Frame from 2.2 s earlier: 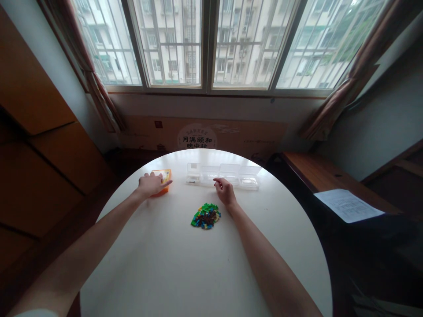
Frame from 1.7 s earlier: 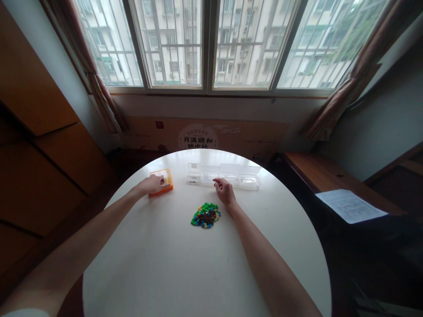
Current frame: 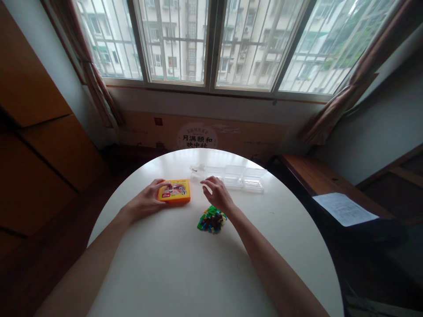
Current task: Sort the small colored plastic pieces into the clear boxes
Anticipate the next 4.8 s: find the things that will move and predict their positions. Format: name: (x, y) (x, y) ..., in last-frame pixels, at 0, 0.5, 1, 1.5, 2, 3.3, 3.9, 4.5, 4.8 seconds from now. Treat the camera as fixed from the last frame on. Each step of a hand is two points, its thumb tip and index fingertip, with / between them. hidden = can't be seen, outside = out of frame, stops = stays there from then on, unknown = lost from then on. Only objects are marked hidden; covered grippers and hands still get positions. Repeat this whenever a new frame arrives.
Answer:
orange hinged plastic case: (174, 192) (163, 182) (162, 181) (168, 186) (165, 188) (165, 193) (169, 188) (171, 186) (168, 184)
left hand: (168, 203)/(170, 185) (162, 192)/(158, 178) (162, 189)/(156, 177) (155, 178)/(156, 186) (149, 178)/(150, 174) (164, 202)/(167, 182) (162, 198)/(151, 170) (165, 204)/(166, 188) (166, 204)/(161, 204)
right hand: (205, 187)/(200, 183) (197, 170)/(194, 168) (200, 180)/(197, 181) (187, 182)/(185, 179) (176, 193)/(170, 194) (165, 202)/(167, 189) (173, 171)/(173, 167) (182, 173)/(179, 161) (177, 177)/(172, 165)

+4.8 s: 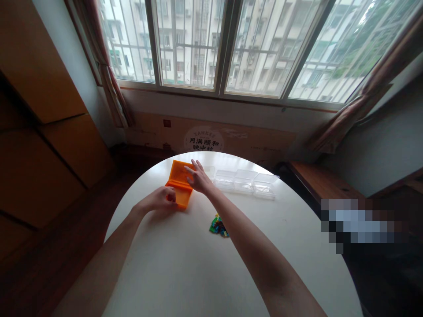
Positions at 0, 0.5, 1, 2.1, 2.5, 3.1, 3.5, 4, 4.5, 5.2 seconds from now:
orange hinged plastic case: (180, 185) (176, 183) (177, 177) (189, 176) stops
pile of small colored plastic pieces: (219, 226) (219, 226) (219, 226) (219, 226) (228, 225) (228, 218) (228, 213) (233, 216) (237, 220) (237, 220)
tiny dark plastic piece: hidden hidden hidden hidden hidden hidden (238, 216) (239, 216) (238, 213) (234, 203)
left hand: (179, 205)/(173, 205) (175, 197)/(178, 197) (186, 197)/(187, 188) (207, 204)/(204, 205) (232, 245)/(240, 213) (236, 223)/(241, 222) (219, 216)/(225, 207) (222, 229)/(228, 208) (202, 199)/(206, 196) (214, 204)/(216, 202)
right hand: (189, 179)/(185, 167) (205, 185)/(199, 177) (236, 198)/(230, 195) (236, 202)/(230, 198) (237, 201)/(231, 196) (246, 198)/(240, 194) (241, 200)/(235, 197) (241, 216)/(239, 217) (239, 215)/(235, 216) (233, 203)/(230, 204)

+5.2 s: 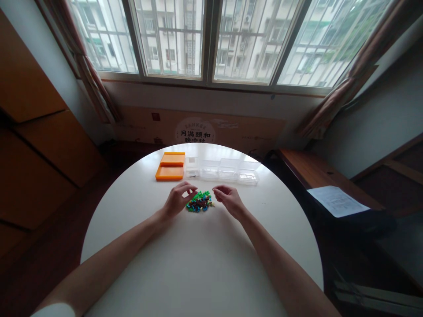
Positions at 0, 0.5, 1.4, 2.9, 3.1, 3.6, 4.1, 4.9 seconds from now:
tiny dark plastic piece: (213, 189) (203, 194) (213, 187) (210, 192) (210, 192) (211, 192) stops
left hand: (196, 192)/(198, 190) (201, 198)/(204, 194) (196, 190)/(200, 181) (191, 183)/(213, 193) (191, 184)/(213, 193) (192, 183)/(213, 193) (189, 181)/(208, 189) (180, 178)/(193, 175)
right hand: (214, 190)/(212, 191) (205, 196)/(202, 196) (214, 188)/(213, 189) (212, 191)/(211, 193) (212, 191)/(212, 193) (211, 191)/(212, 193) (213, 190)/(214, 193) (221, 189)/(216, 189)

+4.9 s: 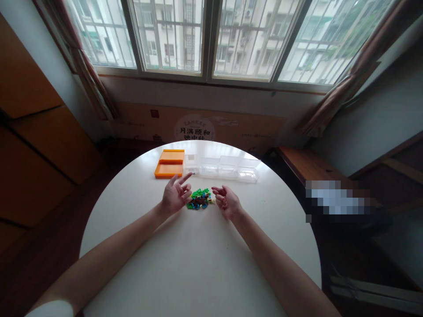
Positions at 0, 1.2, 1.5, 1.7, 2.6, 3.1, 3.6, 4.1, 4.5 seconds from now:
tiny dark plastic piece: (213, 188) (213, 187) (213, 185) (212, 177) (196, 168) hidden hidden hidden hidden
left hand: (179, 176)/(192, 173) (177, 175)/(191, 173) (167, 169)/(181, 169) (166, 169)/(181, 168) (163, 169)/(180, 167) (164, 168)/(180, 168) (191, 188)/(179, 196) (193, 193)/(184, 201) (193, 193)/(184, 202)
right hand: (221, 187)/(215, 187) (220, 187)/(215, 186) (221, 185)/(215, 184) (220, 177)/(214, 175) (202, 167)/(198, 165) (204, 164)/(202, 162) (212, 193)/(213, 194) (217, 200)/(214, 199) (214, 200)/(211, 201)

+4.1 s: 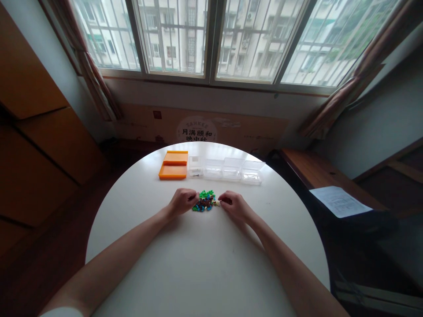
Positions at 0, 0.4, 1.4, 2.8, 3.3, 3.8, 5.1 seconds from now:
tiny dark plastic piece: hidden (217, 199) (216, 197) (210, 198) (214, 195) (217, 177) (208, 184)
left hand: (198, 195)/(189, 203) (198, 195)/(189, 203) (203, 194)/(200, 198) (209, 200)/(210, 201) (204, 195)/(206, 195) (190, 181)/(191, 184) (208, 186)/(207, 186)
right hand: (222, 202)/(219, 202) (219, 202)/(216, 203) (217, 198)/(216, 199) (212, 200)/(209, 200) (217, 195)/(214, 195) (219, 177)/(218, 176) (210, 184)/(207, 186)

